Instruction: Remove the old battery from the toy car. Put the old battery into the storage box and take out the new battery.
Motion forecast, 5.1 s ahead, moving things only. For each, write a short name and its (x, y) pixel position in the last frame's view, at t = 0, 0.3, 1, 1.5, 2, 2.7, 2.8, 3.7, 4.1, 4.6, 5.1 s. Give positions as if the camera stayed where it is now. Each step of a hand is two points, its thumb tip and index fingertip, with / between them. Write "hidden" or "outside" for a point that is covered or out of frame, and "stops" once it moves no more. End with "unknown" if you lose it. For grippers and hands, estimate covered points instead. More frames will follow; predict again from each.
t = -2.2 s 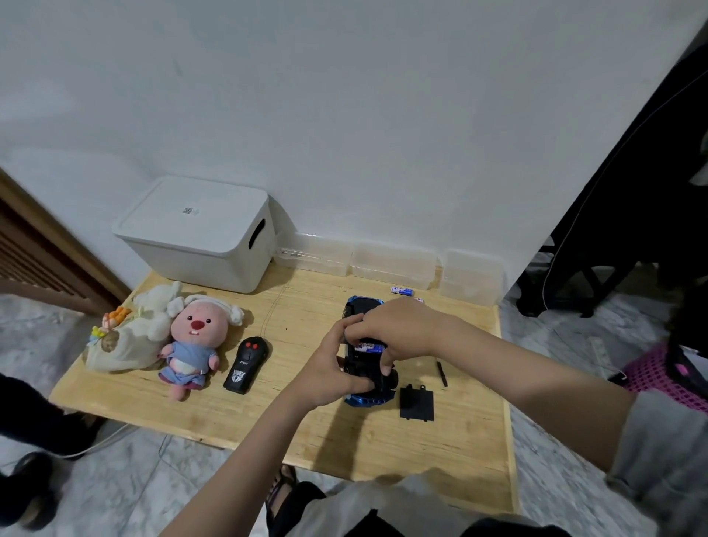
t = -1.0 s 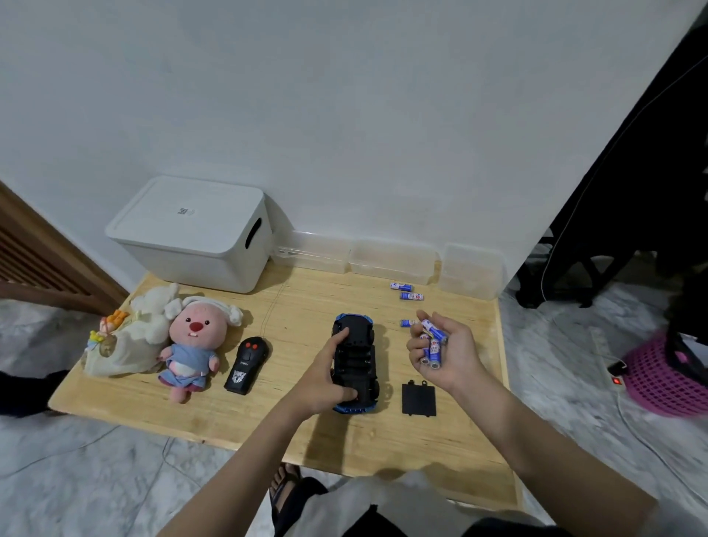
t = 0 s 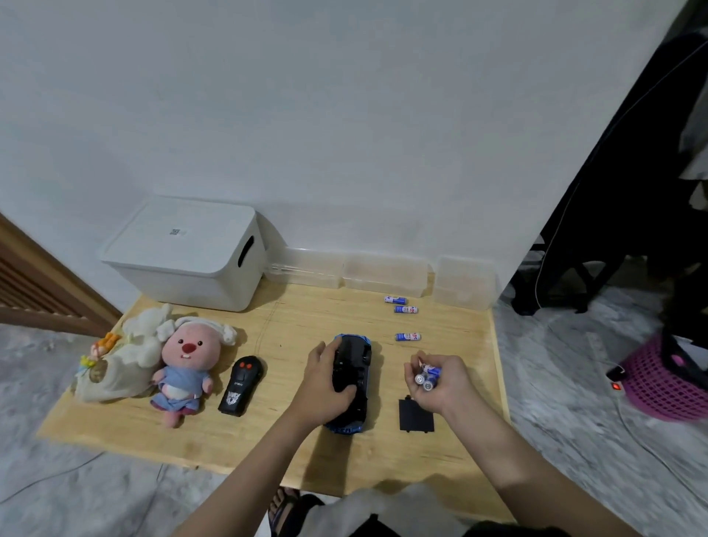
black and blue toy car: (350, 383) (346, 397) stops
bunch of blue batteries: (427, 376) (444, 352) (461, 328) (461, 329) (474, 299) (460, 282) stops
small clear lidded storage box: (464, 282) (464, 282) (464, 282) (470, 283) (473, 271) (466, 269) (467, 270) (470, 278) stops
left hand: (353, 387)/(340, 338) (388, 329)/(379, 292) (443, 292)/(457, 265) (439, 299)/(455, 273) (446, 306)/(459, 247) (446, 305)/(457, 241) (442, 304)/(457, 242) (438, 300)/(448, 282) (440, 296)/(447, 284) (452, 291)/(455, 264) (385, 327)/(367, 292)
right hand: (417, 358)/(410, 354) (446, 333)/(437, 324) (466, 294)/(463, 295) (470, 289)/(462, 294) (480, 262)/(481, 255) (483, 263)/(474, 254) (488, 264)/(481, 257) (471, 295)/(466, 277) (473, 309)/(468, 290) (476, 320)/(468, 288) (407, 336)/(405, 308)

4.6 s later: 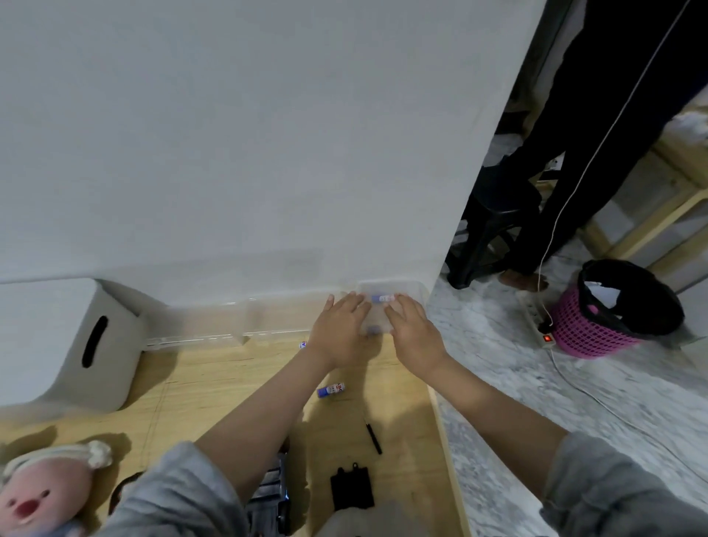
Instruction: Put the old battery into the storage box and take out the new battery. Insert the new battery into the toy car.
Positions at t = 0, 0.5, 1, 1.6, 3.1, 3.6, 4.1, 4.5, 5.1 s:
black and blue toy car: (271, 493) (271, 493) (264, 477) (269, 470) (286, 388) stops
blue AA battery: (303, 345) (303, 345) (303, 345) (308, 363) (300, 371) (303, 383) (302, 390) (314, 395) (294, 403)
left hand: (370, 329)/(369, 294) (290, 414)/(267, 362) outside/(235, 439) outside/(248, 440) (315, 445)/(265, 368) (320, 442)/(270, 364) (322, 443)/(270, 364) (328, 441)/(272, 368) (337, 429)/(268, 369)
right hand: (403, 350)/(389, 316) (327, 398)/(320, 363) (311, 380)/(311, 344) (323, 372)/(317, 362) (308, 361)/(293, 360) (303, 359)/(290, 364) (294, 350)/(293, 360) (312, 346)/(318, 369) (295, 366)/(316, 383)

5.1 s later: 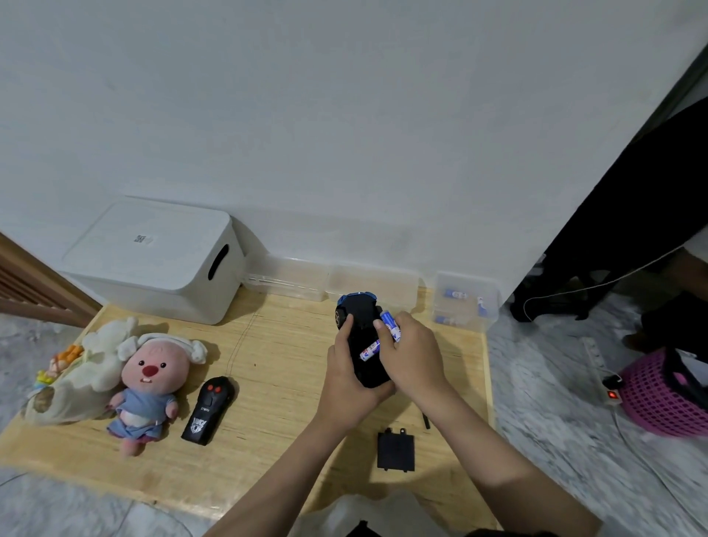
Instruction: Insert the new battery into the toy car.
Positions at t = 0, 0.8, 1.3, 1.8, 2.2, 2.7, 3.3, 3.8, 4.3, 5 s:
black and blue toy car: (364, 340) (362, 331) (363, 334) (361, 334) (365, 334) (362, 324) stops
blue AA battery: (371, 350) (369, 343) (370, 346) (368, 347) (370, 348) (368, 339) (368, 335) (369, 332) (363, 338) (359, 319)
blue AA battery: (391, 326) (403, 317) (389, 316) (383, 311) (373, 321) (365, 316) (366, 312) (358, 312) (355, 318) (351, 312)
blue AA battery: hidden (400, 338) (417, 321) (411, 324) (401, 321) (404, 317) (405, 310) (403, 304) (396, 312) (387, 322)
left hand: (403, 383)/(353, 317) (391, 378)/(348, 310) (393, 383)/(349, 310) (390, 383)/(348, 311) (397, 382)/(350, 309) (396, 373)/(349, 303) (397, 367)/(345, 299) (394, 368)/(345, 297) (393, 373)/(349, 298) (393, 372)/(350, 300)
right hand: (379, 318)/(394, 339) (395, 311)/(382, 313) (380, 307)/(390, 300) (376, 312)/(379, 304) (362, 322)/(376, 309) (361, 317)/(379, 314) (363, 308)/(374, 306) (357, 311)/(373, 311) (366, 338)/(360, 326) (365, 318)/(337, 308)

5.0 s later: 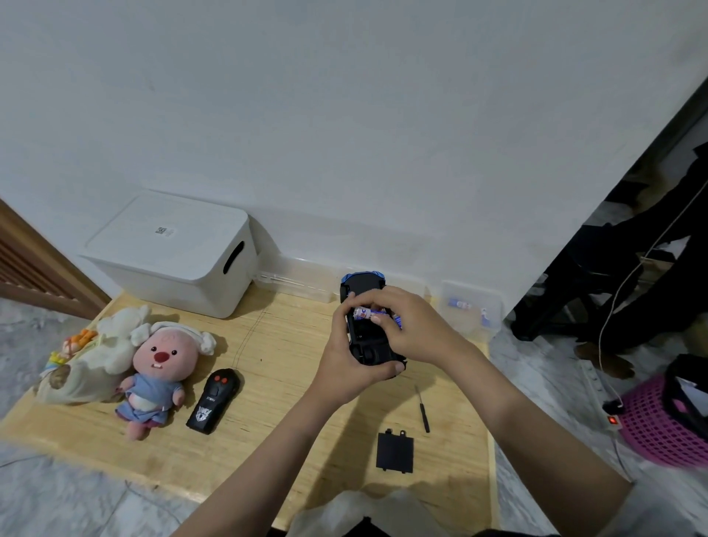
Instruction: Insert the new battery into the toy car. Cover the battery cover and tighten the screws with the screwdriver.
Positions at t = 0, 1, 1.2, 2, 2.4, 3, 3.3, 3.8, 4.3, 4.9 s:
black and blue toy car: (371, 320) (367, 326) (366, 326) (363, 332) (361, 331) (362, 320) (359, 312) (350, 309) (356, 323) (316, 373)
blue AA battery: (370, 317) (360, 321) (358, 322) (360, 329) (358, 329) (363, 323) (364, 316) (354, 313) (357, 327) (315, 370)
blue AA battery: (362, 310) (360, 313) (359, 312) (359, 319) (359, 319) (361, 313) (362, 306) (350, 303) (355, 316) (311, 361)
blue AA battery: (396, 321) hidden hidden (380, 330) (378, 332) (373, 329) (378, 322) (358, 322) (359, 338) (320, 378)
left hand: (399, 370)/(361, 299) (379, 349)/(355, 295) (375, 350)/(353, 295) (379, 354)/(350, 302) (378, 355)/(349, 302) (390, 367)/(350, 299) (393, 361)/(349, 293) (388, 353)/(341, 290) (383, 374)/(345, 301) (344, 397)/(305, 346)
right hand: (375, 316)/(349, 304) (365, 322)/(360, 319) (364, 324)/(360, 323) (379, 334)/(379, 312) (369, 326)/(368, 311) (360, 337)/(373, 314) (350, 329)/(387, 303) (367, 317)/(371, 312) (358, 336)/(391, 324) (390, 424)/(399, 414)

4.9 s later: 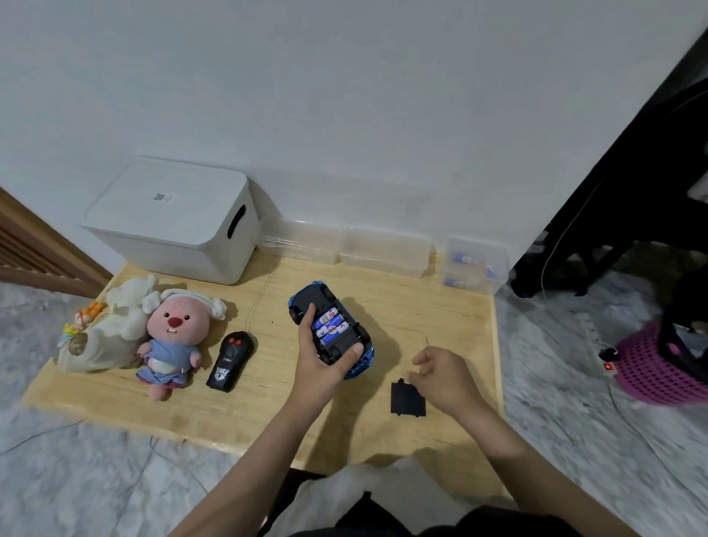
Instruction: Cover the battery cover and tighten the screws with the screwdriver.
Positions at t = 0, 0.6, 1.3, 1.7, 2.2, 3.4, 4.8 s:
black and blue toy car: (330, 329) (332, 357) (376, 331) (384, 294) (392, 279) (389, 283) (387, 291)
blue AA battery: (329, 326) (332, 353) hidden hidden hidden hidden hidden
blue AA battery: (324, 318) (328, 345) hidden hidden hidden hidden hidden
blue AA battery: (334, 333) (336, 363) (377, 342) hidden hidden hidden hidden
black battery cover: (407, 400) (401, 396) (379, 321) (388, 287) (397, 268) (396, 274) (392, 287)
left hand: (359, 349)/(316, 304) (357, 386)/(323, 329) (390, 372)/(369, 300) (399, 328)/(375, 264) (407, 308)/(383, 252) (403, 310)/(380, 252) (377, 288)/(386, 262)
right hand: (403, 373)/(411, 364) (408, 396)/(415, 387) (392, 320)/(398, 304) (395, 285)/(399, 271) (405, 270)/(409, 256) (407, 268)/(411, 260) (391, 278)/(410, 271)

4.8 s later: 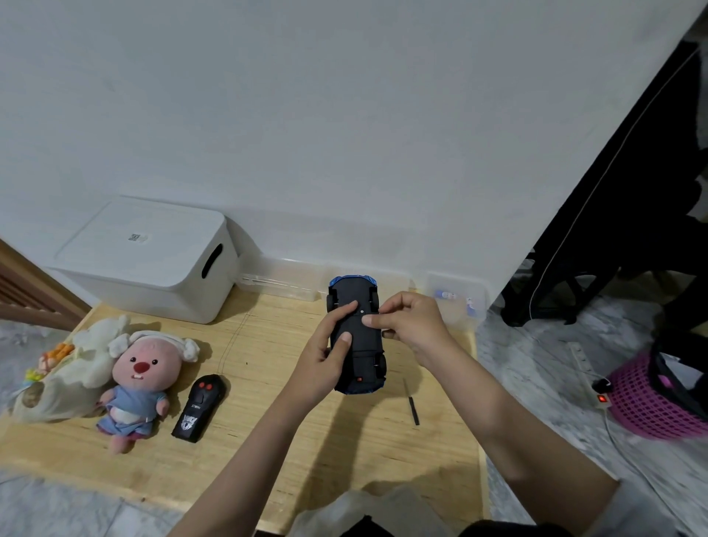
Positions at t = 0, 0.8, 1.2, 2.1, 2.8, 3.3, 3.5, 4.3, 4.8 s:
black and blue toy car: (357, 334) (360, 344) (358, 348) (356, 353) (360, 348) (372, 335) (373, 332) (372, 325) (370, 325)
black battery cover: (360, 333) (363, 343) (361, 348) (359, 352) (363, 345) (375, 330) (377, 327) (376, 320) (374, 320)
small black screwdriver: (412, 404) (412, 404) (412, 404) (413, 370) (418, 324) (412, 309) (412, 305) (408, 300) (406, 302)
left hand: (348, 332)/(357, 305) (353, 344)/(358, 308) (351, 346)/(356, 314) (363, 350)/(356, 319) (367, 344)/(363, 313) (371, 330)/(369, 295) (373, 327)/(369, 296) stops
right hand: (362, 321)/(381, 314) (368, 331)/(385, 329) (380, 335)/(387, 339) (416, 365)/(406, 360) (403, 327)/(402, 315) (406, 309)/(405, 304) (408, 306)/(411, 299) (416, 300)/(409, 295) (413, 299)/(405, 295)

